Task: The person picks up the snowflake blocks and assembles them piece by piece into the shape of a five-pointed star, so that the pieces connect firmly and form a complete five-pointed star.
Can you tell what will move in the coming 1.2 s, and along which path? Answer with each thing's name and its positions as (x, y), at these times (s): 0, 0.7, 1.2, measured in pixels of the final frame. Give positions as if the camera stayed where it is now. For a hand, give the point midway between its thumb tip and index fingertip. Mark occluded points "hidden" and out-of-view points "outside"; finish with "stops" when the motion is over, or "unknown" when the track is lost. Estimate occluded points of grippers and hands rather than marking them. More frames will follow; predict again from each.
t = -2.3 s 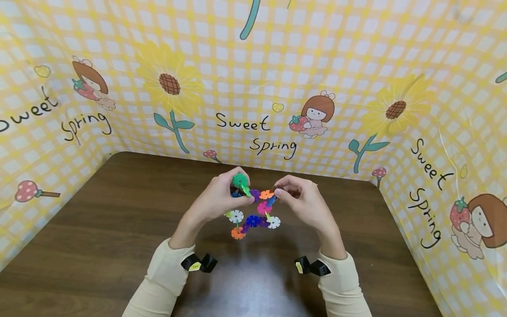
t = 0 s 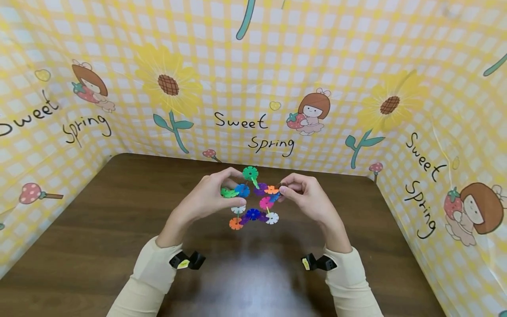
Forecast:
colorful snowflake block star: (253, 202) (258, 206) (253, 223)
left hand: (238, 191) (225, 196) (223, 209)
right hand: (270, 189) (274, 197) (267, 213)

